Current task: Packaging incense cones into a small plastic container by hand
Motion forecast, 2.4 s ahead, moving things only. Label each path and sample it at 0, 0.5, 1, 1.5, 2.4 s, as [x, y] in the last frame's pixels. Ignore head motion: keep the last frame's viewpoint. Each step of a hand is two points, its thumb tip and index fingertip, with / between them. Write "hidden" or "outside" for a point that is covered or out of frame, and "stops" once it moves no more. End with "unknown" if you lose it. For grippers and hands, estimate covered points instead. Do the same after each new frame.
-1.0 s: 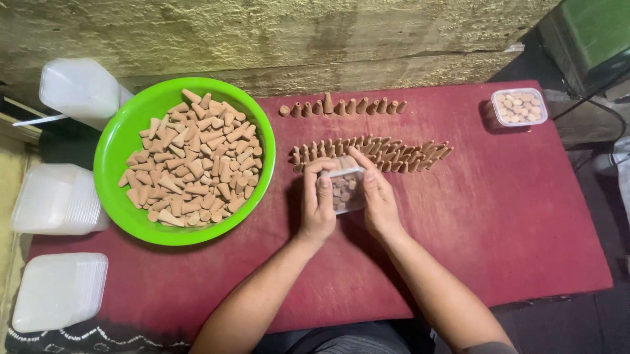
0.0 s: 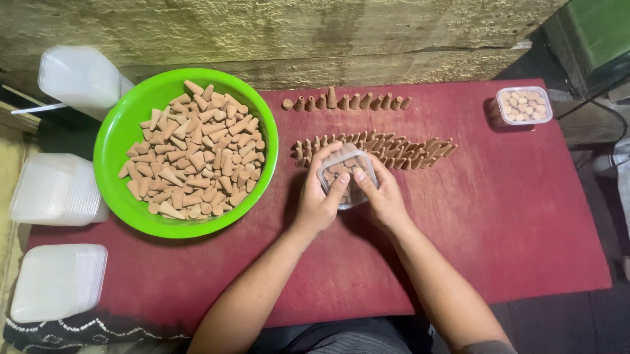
small clear plastic container filled with incense cones: [346, 178] [341, 185] [346, 185] [350, 158] [356, 173]
left hand: [347, 171]/[340, 143] [332, 162]/[341, 144] [324, 163]/[344, 146] [325, 166]/[322, 134] [344, 171]/[336, 144]
right hand: [355, 169]/[352, 148] [351, 181]/[354, 145] [369, 169]/[351, 153] [371, 170]/[387, 133] [368, 175]/[377, 137]

